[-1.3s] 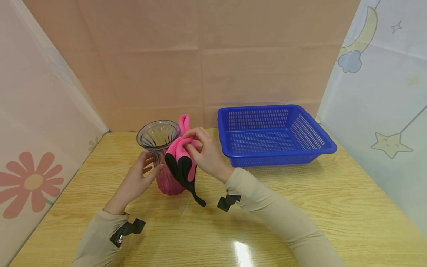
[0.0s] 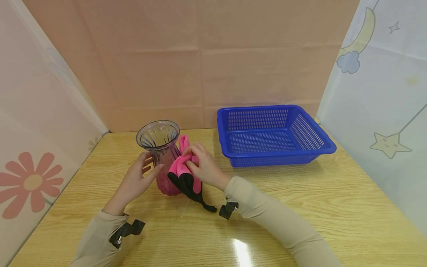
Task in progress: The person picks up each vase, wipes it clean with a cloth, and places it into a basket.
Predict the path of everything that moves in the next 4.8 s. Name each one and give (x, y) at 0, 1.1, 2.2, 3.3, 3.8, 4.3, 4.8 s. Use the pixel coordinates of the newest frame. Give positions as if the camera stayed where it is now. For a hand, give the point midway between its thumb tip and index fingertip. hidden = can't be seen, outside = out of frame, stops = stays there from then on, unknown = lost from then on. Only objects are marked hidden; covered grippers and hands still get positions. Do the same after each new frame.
pink and black cloth: (186, 173) (187, 175) (183, 152) (182, 164) (185, 168) (186, 172) (188, 174)
right hand: (186, 160) (186, 162) (187, 139) (182, 152) (183, 157) (186, 159) (187, 161)

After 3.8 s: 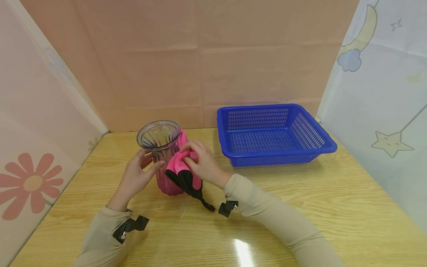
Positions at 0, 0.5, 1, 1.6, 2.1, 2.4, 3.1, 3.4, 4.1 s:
pink and black cloth: (184, 168) (186, 172) (188, 174) (187, 173) (183, 167) (181, 164) (182, 158) (183, 155) (181, 159)
right hand: (183, 157) (185, 159) (187, 161) (186, 159) (182, 154) (181, 151) (185, 143) (186, 141) (183, 146)

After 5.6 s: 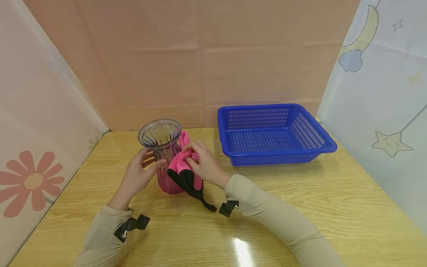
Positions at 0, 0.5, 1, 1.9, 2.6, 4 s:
pink and black cloth: (185, 169) (187, 172) (187, 171) (181, 162) (182, 157) (183, 157)
right hand: (185, 157) (187, 159) (187, 159) (181, 149) (186, 142) (185, 143)

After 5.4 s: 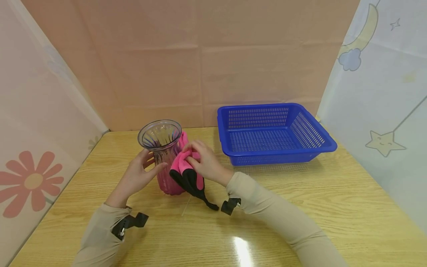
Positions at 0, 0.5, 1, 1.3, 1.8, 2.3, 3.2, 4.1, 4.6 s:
pink and black cloth: (187, 169) (189, 173) (189, 173) (189, 173) (187, 170) (184, 163) (185, 154) (183, 163) (186, 169)
right hand: (186, 156) (188, 160) (189, 160) (189, 159) (186, 156) (184, 150) (188, 140) (183, 149) (185, 155)

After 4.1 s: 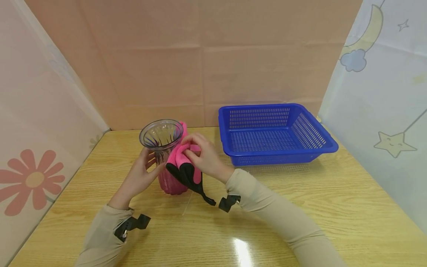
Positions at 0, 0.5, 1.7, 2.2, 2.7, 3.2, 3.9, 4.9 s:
pink and black cloth: (184, 162) (187, 168) (189, 172) (184, 161) (185, 154) (186, 152) (187, 154) (188, 168)
right hand: (184, 149) (187, 155) (189, 159) (185, 148) (189, 140) (189, 138) (189, 140) (187, 154)

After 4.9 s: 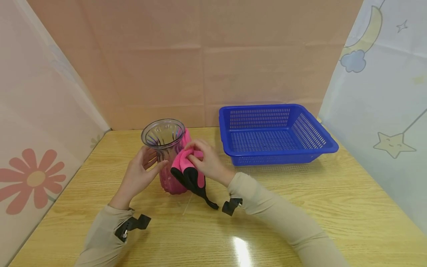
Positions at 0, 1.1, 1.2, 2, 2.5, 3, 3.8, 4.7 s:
pink and black cloth: (189, 168) (192, 174) (191, 173) (187, 165) (186, 156) (187, 153) (186, 163) (189, 172)
right hand: (187, 154) (191, 161) (191, 161) (185, 151) (189, 142) (190, 138) (185, 149) (189, 159)

